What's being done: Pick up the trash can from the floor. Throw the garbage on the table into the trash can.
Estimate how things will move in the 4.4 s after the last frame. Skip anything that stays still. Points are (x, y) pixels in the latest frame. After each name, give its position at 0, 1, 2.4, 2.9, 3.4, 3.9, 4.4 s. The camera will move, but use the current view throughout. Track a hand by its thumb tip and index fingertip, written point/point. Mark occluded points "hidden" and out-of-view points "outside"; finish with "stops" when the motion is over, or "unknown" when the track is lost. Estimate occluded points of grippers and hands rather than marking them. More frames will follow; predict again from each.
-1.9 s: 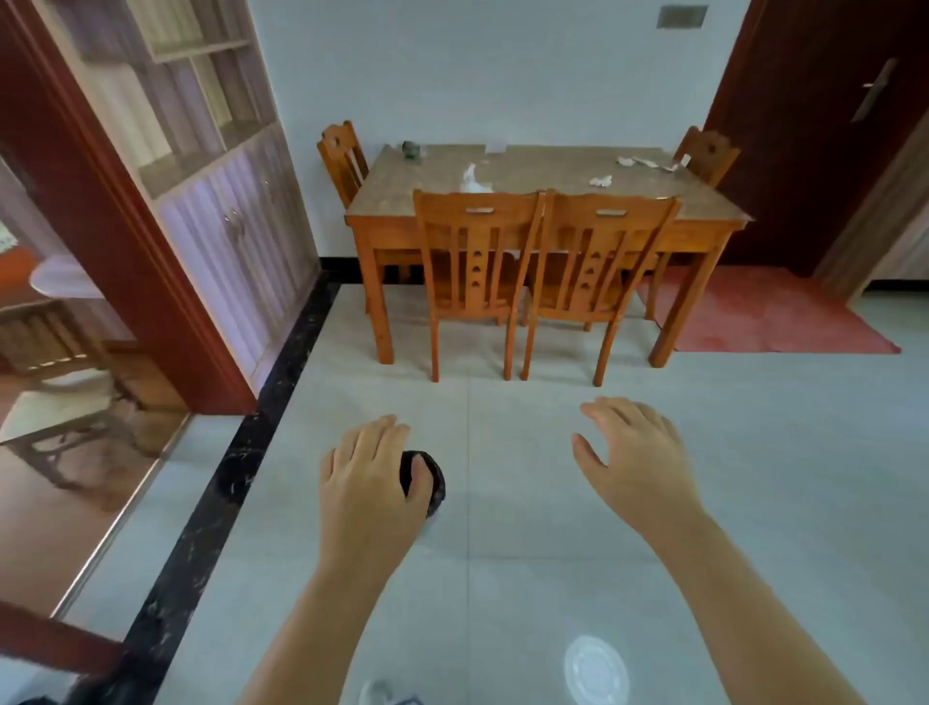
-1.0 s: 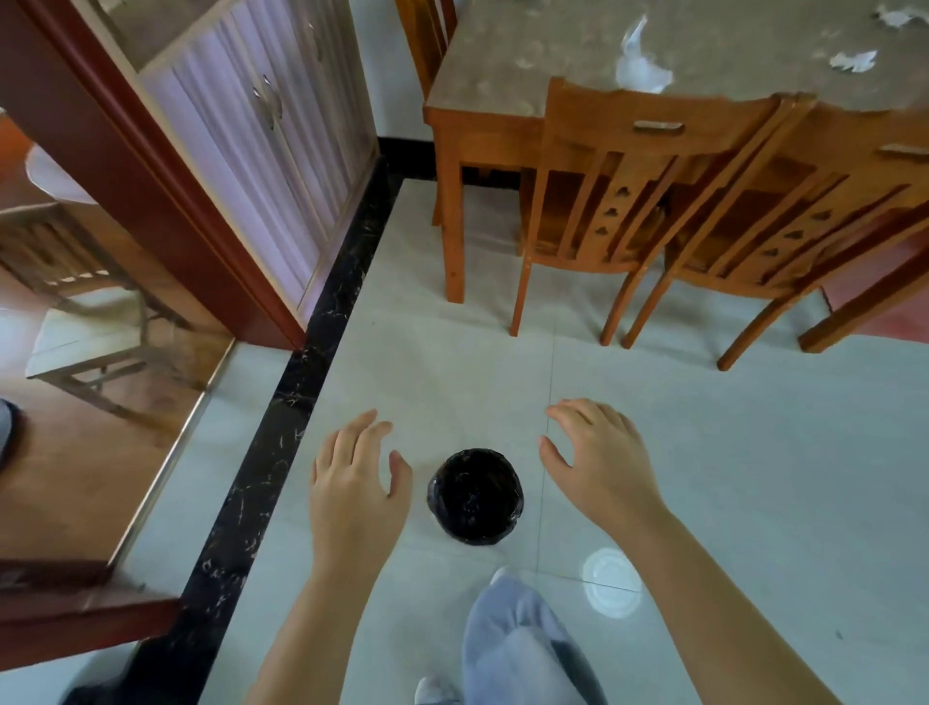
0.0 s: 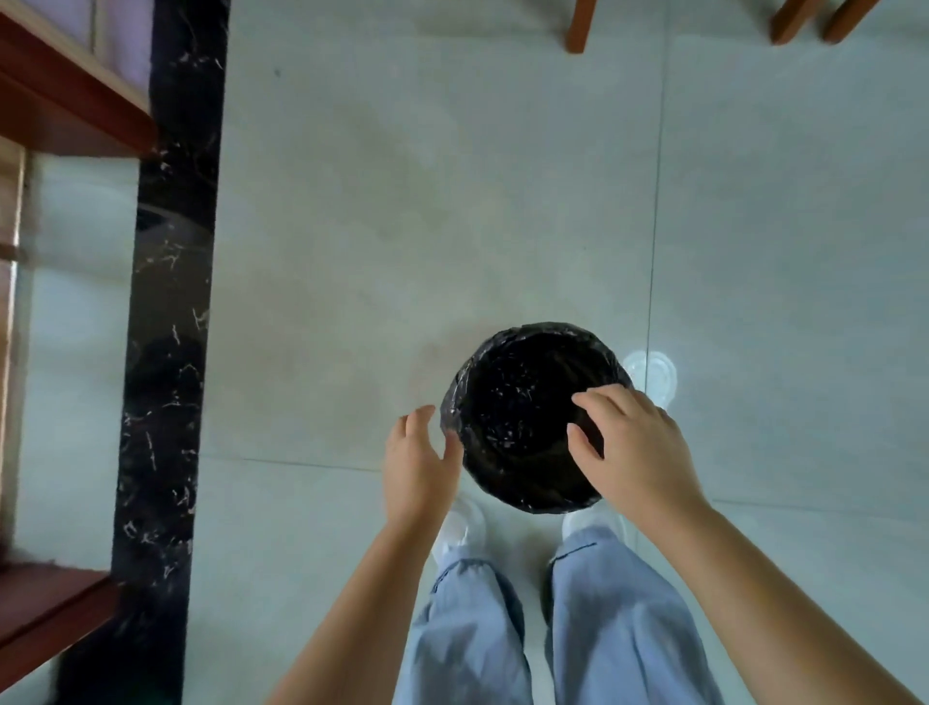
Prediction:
trash can with black liner: (537, 417) (556, 431) hidden hidden hidden hidden hidden
left hand: (448, 428)/(429, 405) (479, 442)/(479, 431) unknown
right hand: (574, 427)/(578, 401) (553, 419)/(552, 396) unknown

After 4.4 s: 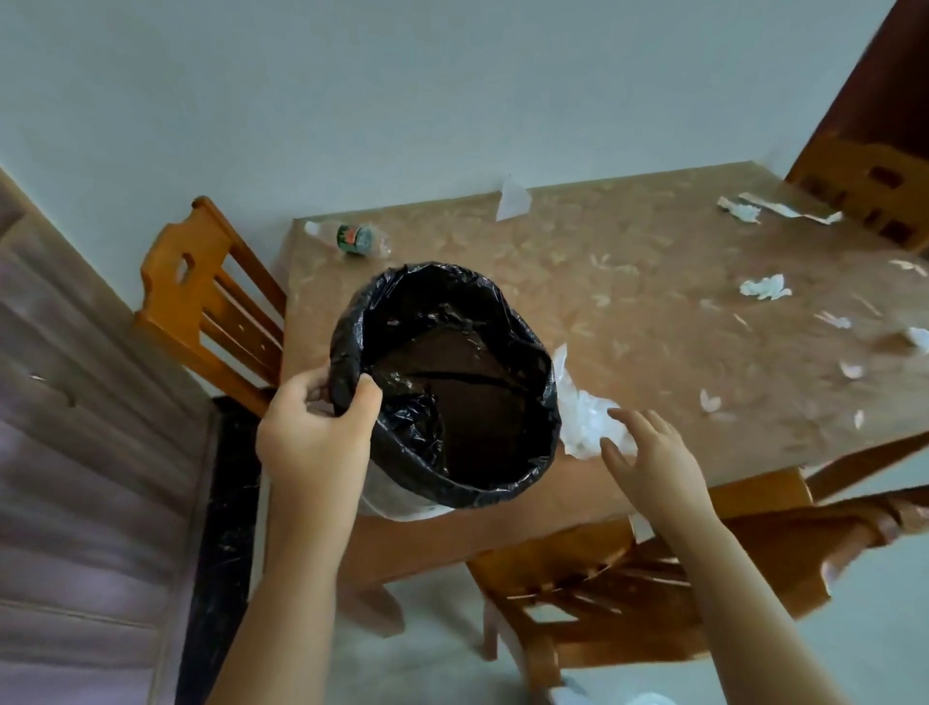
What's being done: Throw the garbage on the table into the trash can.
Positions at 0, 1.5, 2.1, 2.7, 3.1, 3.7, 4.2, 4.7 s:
trash can with black liner: (444, 388) (477, 384) (365, 430) outside outside outside (50, 127) (180, 134)
crumpled clear plastic bag: (588, 416) (587, 339) (371, 460) outside outside outside (46, 146) (171, 146)
left hand: (365, 375)/(345, 370) (414, 371)/(396, 371) (273, 433)/(251, 434) outside outside outside outside (146, 112)/(142, 113)
right hand: (604, 441)/(611, 410) (604, 346)/(601, 347) (410, 399)/(394, 382) (90, 611)/(80, 567) (41, 547)/(39, 508) (100, 261)/(107, 244) (189, 191)/(203, 176) (308, 213)/(322, 202)

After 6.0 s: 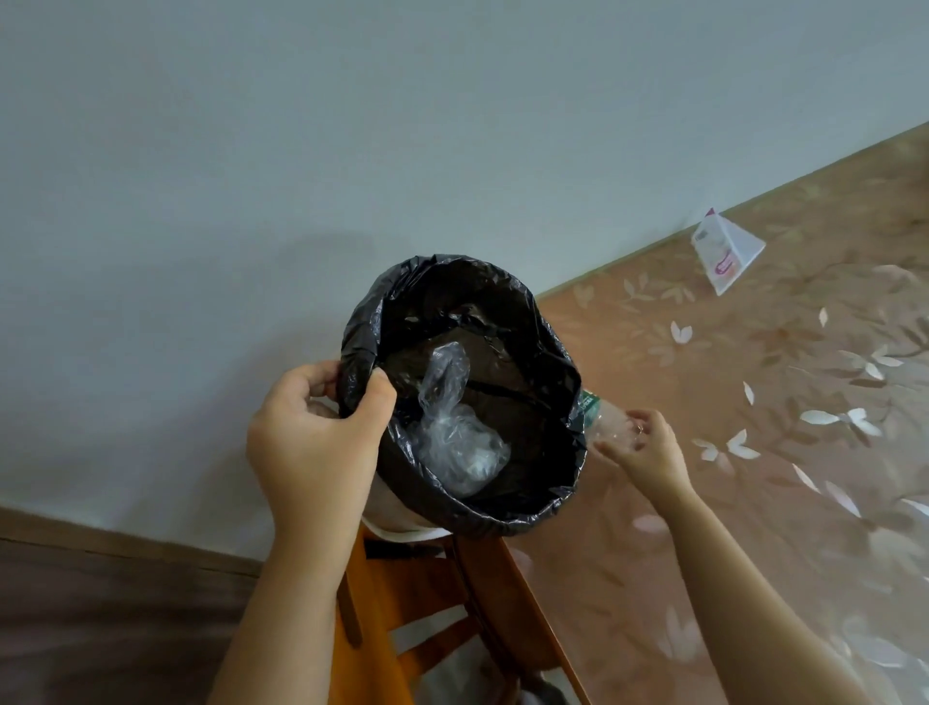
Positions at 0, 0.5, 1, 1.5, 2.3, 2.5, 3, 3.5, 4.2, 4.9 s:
trash can with black liner: (463, 395) (505, 478) (496, 539) (497, 600) (698, 341) (710, 303) (724, 264) (712, 250) (701, 311) (727, 545)
crumpled clear plastic bag: (459, 433) (498, 515) (492, 590) (456, 582) (668, 333) (684, 297) (704, 259) (694, 246) (682, 318) (675, 572)
plastic bottle with green label: (595, 416) (697, 433) (577, 508) (539, 586) (716, 373) (726, 331) (735, 286) (723, 270) (725, 333) (751, 596)
white and pink wrapper: (724, 251) (724, 251) (724, 251) (724, 251) (724, 251) (724, 251) (724, 251) (719, 253) (780, 299) (777, 492)
left hand: (375, 366)/(351, 360) (411, 425)/(389, 414) (397, 476)/(376, 453) (406, 529)/(386, 505) (647, 287)/(624, 287) (664, 255)/(635, 256) (684, 212)/(671, 218) (673, 203)/(655, 204) (640, 255)/(617, 263) (640, 443)/(608, 427)
right hand: (593, 443)/(625, 413) (717, 504)/(780, 476) (651, 574)/(719, 519) (592, 610)/(643, 538) (807, 354)/(812, 349) (786, 308)/(792, 302) (757, 267)/(764, 259) (739, 270)/(743, 261) (838, 327)/(831, 324) outside

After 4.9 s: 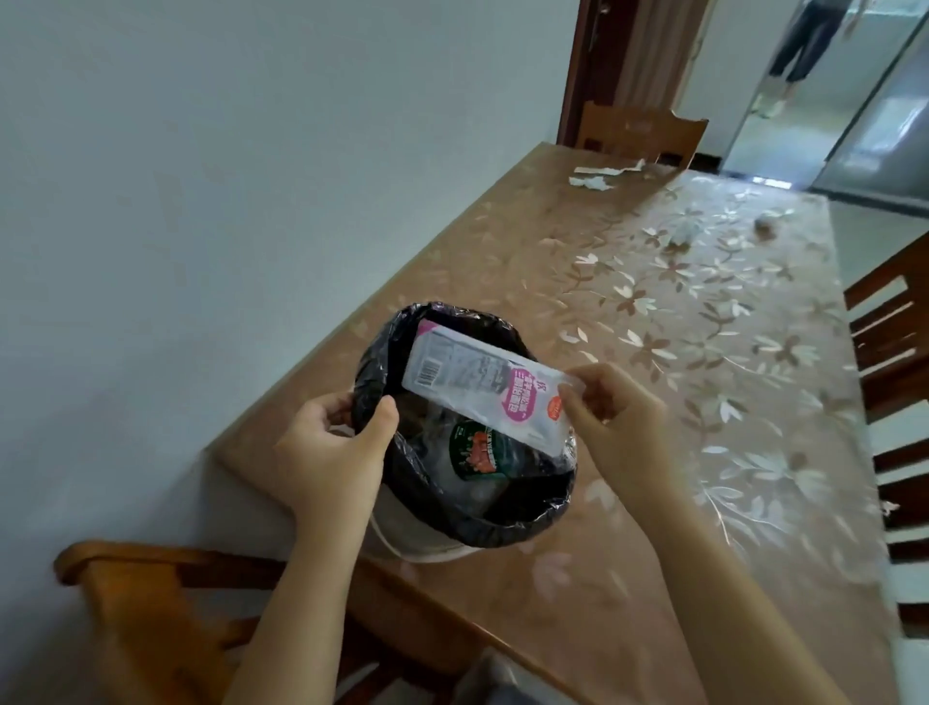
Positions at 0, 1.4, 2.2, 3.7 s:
trash can with black liner: (463, 429) outside outside outside
crumpled clear plastic bag: (443, 465) outside outside outside
plastic bottle with green label: (486, 451) hidden outside outside
white and pink wrapper: (488, 387) outside outside outside
left hand: (382, 392)/(361, 394) outside outside outside

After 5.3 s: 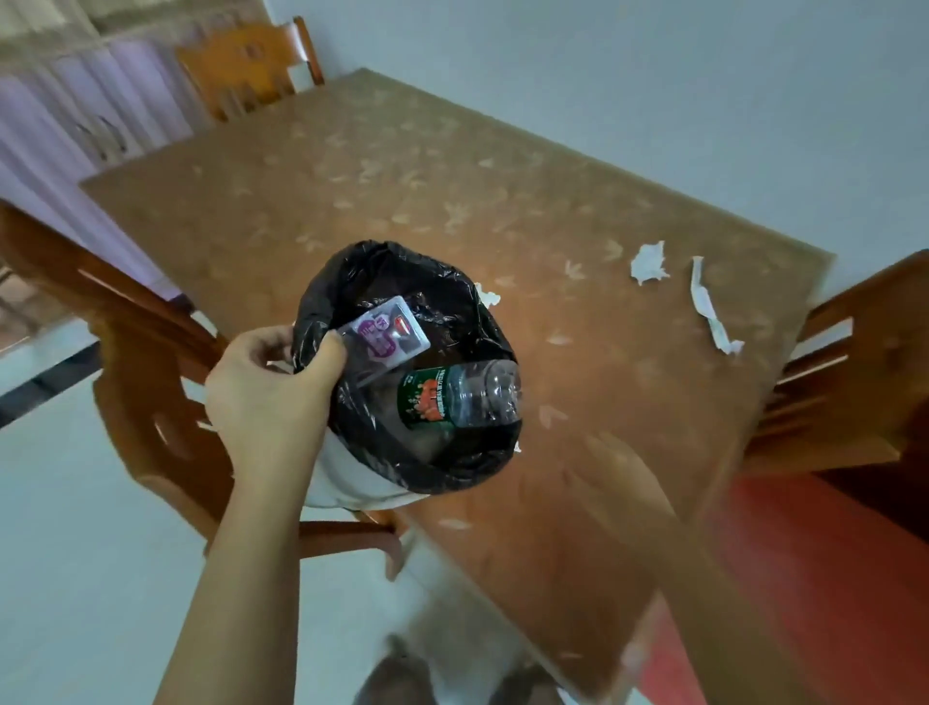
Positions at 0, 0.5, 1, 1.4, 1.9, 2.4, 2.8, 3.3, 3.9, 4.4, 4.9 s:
trash can with black liner: hidden hidden (349, 382) (385, 398) (306, 380) (279, 324) (310, 238) (321, 215) (328, 241) (337, 311) (440, 484)
crumpled clear plastic bag: hidden hidden (353, 438) (382, 455) (299, 437) (265, 368) (297, 273) (309, 244) (318, 281) (318, 363) (411, 543)
plastic bottle with green label: hidden hidden (385, 399) (417, 418) (330, 399) (297, 345) (332, 253) (342, 229) (350, 258) (353, 336) (457, 517)
white and pink wrapper: hidden hidden (319, 349) (355, 361) (280, 335) (260, 283) (296, 204) (305, 188) (312, 209) (320, 265) (422, 417)
crumpled white tissue: (517, 446) (517, 446) (511, 478) (533, 375) (291, 359) (287, 289) (284, 242) (286, 223) hidden hidden hidden
crumpled white tissue: (488, 297) (488, 297) (488, 297) (488, 297) (488, 297) (488, 297) (488, 297) (473, 302) (475, 280) (404, 307) hidden

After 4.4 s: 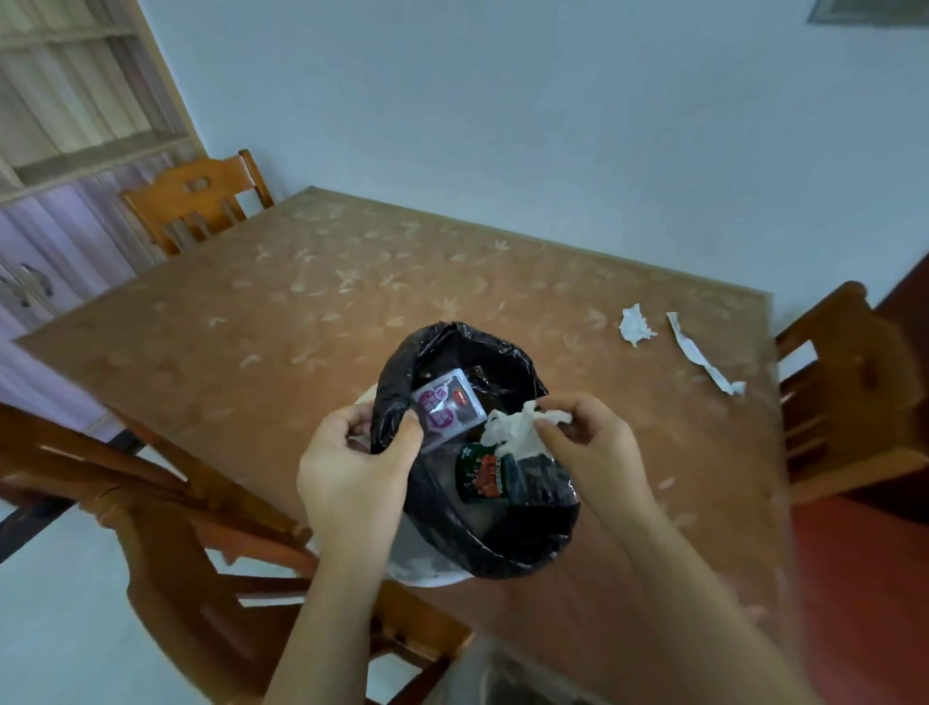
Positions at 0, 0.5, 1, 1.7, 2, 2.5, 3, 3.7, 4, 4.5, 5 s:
trash can with black liner: (472, 452) (680, 628) outside outside (882, 406) (784, 341) (812, 320) (824, 339) (809, 330) (801, 318) (787, 328)
crumpled clear plastic bag: (467, 513) outside outside outside (904, 452) (811, 368) (846, 346) (857, 366) (837, 358) (828, 345) hidden
plastic bottle with green label: (496, 475) (713, 662) outside outside (916, 417) (800, 339) (825, 316) (837, 336) (822, 328) (815, 317) (788, 314)
white and pink wrapper: (444, 408) (638, 557) outside outside (855, 377) (766, 327) (792, 308) (807, 330) (792, 321) (782, 306) (766, 317)
crumpled white tissue: hidden hidden (839, 642) (799, 424) (706, 410) (673, 396) (700, 383) (712, 401) hidden hidden hidden
long white paper strip: (697, 356) (697, 356) (697, 356) (697, 356) (697, 356) (697, 356) (692, 351) (709, 325) (735, 289) (751, 290) (738, 328)
left hand: (410, 409)/(387, 408) (584, 546)/(564, 548) outside outside (844, 368)/(799, 380) (768, 329)/(757, 351) (805, 321)/(793, 335) (814, 333)/(803, 351) (804, 320)/(775, 347) (779, 310)/(773, 326) (768, 321)/(755, 340)
right hand: (533, 421)/(533, 407) (734, 570)/(726, 524) outside outside outside (775, 339)/(761, 330) (732, 385)/(723, 373) (755, 340)/(758, 335) (791, 293)/(804, 286) (819, 276)/(841, 265) (804, 324)/(827, 320)

